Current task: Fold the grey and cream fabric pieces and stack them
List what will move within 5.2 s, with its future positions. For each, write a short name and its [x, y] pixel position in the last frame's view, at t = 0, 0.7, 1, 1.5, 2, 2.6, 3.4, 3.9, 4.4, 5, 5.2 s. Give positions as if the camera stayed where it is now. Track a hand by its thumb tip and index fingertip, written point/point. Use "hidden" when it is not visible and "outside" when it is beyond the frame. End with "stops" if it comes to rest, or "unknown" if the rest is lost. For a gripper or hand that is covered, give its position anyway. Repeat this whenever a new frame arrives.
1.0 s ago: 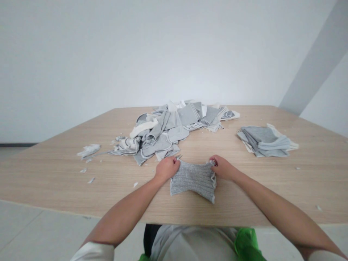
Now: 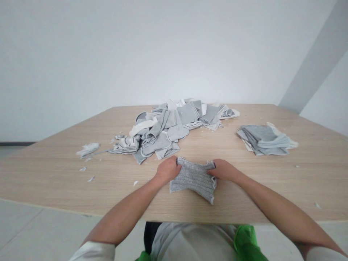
grey ribbed fabric piece with frilled edges: [194, 178] [195, 177] [199, 173] [201, 169] [203, 187] [197, 185] [197, 167] stops
left hand: [180, 165]/[177, 163] [181, 162]/[179, 157] [183, 160]/[180, 154] [185, 158]/[190, 158] [182, 172]/[198, 171] [188, 174]/[191, 166] [179, 168]/[188, 158] [180, 166]/[188, 165] [181, 156]/[180, 152] [182, 157]/[180, 151] [181, 162]/[179, 154]
right hand: [209, 172]/[212, 172] [210, 168]/[210, 167] [211, 163]/[213, 162] [217, 163]/[222, 162] [226, 193]/[227, 181] [219, 181]/[223, 174] [212, 159]/[212, 160] [212, 157]/[212, 160] [210, 159]/[211, 161] stops

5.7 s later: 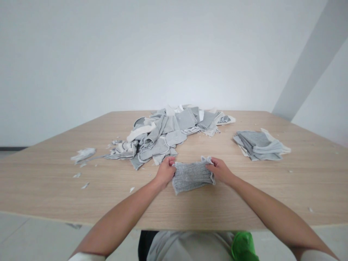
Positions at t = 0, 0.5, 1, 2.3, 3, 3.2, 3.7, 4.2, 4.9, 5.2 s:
grey ribbed fabric piece with frilled edges: [192, 176] [193, 175] [190, 173] [204, 169] [197, 173] [198, 172] [198, 177] [195, 183] [194, 186] [194, 189]
left hand: [177, 169]/[176, 160] [180, 167]/[176, 159] [172, 163]/[170, 154] [184, 167]/[184, 165] [184, 174]/[183, 170] [183, 173]/[183, 165] [182, 190]/[188, 182] [178, 195]/[183, 198] [176, 204]/[184, 204] [177, 209]/[185, 206]
right hand: [205, 166]/[207, 168] [205, 165]/[207, 168] [206, 166]/[209, 166] [218, 155]/[215, 155] [196, 170]/[195, 162] [197, 178]/[192, 170] [205, 184]/[196, 180] [200, 186]/[193, 178] [197, 181]/[193, 176] [200, 184]/[195, 180]

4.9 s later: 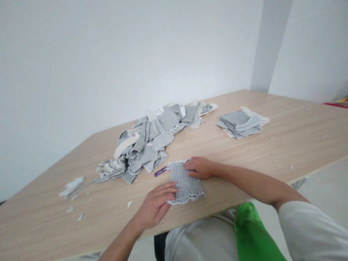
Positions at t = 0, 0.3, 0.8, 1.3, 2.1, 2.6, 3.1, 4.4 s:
grey ribbed fabric piece with frilled edges: [186, 181] [185, 185] [182, 184] [176, 184] [173, 184] [175, 184] [176, 188] [190, 153]
left hand: [170, 205]/[177, 202] [173, 208]/[180, 204] [170, 202]/[177, 196] [166, 194]/[170, 191] [157, 197]/[163, 190] [156, 196]/[161, 192] [156, 191]/[159, 189] [180, 146]/[176, 141]
right hand: [189, 176]/[185, 172] [191, 178]/[186, 176] [202, 200]/[193, 195] [208, 196]/[195, 196] [205, 187]/[195, 185] [208, 180]/[206, 184] [208, 180]/[209, 188] [205, 150]/[209, 152]

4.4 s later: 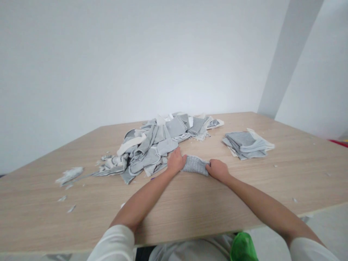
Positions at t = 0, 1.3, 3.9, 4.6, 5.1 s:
grey ribbed fabric piece with frilled edges: [195, 165] [198, 165] [240, 137] stops
left hand: [185, 155]/[181, 149] [196, 175]/[196, 166] [195, 177]/[198, 170] [197, 180]/[200, 174] [197, 181]/[200, 175]
right hand: [208, 164]/[211, 167] [201, 168]/[203, 170] [197, 168]/[192, 164] [197, 173]/[191, 169] [197, 173]/[192, 170]

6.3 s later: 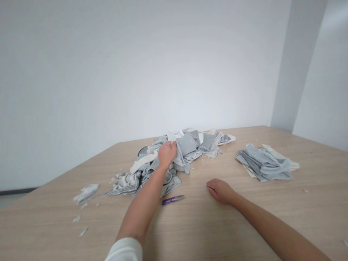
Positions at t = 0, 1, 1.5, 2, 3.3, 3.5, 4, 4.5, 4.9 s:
long grey fabric piece with pale trim: [178, 159] [195, 170] [198, 176] [201, 183] [202, 181] [201, 182] [198, 185] [199, 188] [210, 188]
left hand: [174, 144]/[173, 147] [155, 144]/[157, 140] [155, 155]/[160, 152] [172, 164]/[170, 170] [167, 162]/[168, 165] [167, 160]/[167, 166] [188, 161]/[186, 168] [189, 153]/[186, 159] [181, 173]/[188, 182]
right hand: [209, 190]/[207, 191] [236, 168]/[236, 167] [246, 162]/[242, 160] [232, 163]/[237, 172] [238, 162]/[237, 163] [234, 164]/[234, 167] [213, 188]/[208, 166] [203, 184]/[199, 185] [212, 154]/[210, 160]

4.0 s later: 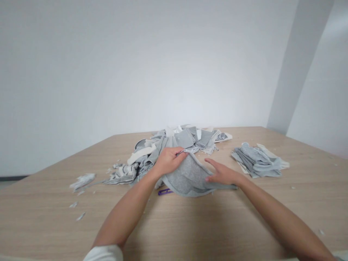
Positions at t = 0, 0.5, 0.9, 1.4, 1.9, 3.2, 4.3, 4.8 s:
long grey fabric piece with pale trim: [195, 177] [195, 180] [205, 180] [204, 176] [195, 162] [198, 169] [198, 159] [196, 161]
left hand: [186, 153]/[184, 160] [188, 146]/[185, 152] [179, 165]/[185, 174] [194, 167]/[197, 162] [187, 148]/[188, 143] [190, 153]/[191, 143] [173, 147]/[172, 148] unknown
right hand: [209, 180]/[205, 160] [199, 176]/[196, 177] [209, 149]/[207, 154] [203, 150]/[200, 152] [194, 143]/[192, 139] [202, 141]/[199, 139] [216, 134]/[214, 131] [217, 133]/[216, 131]

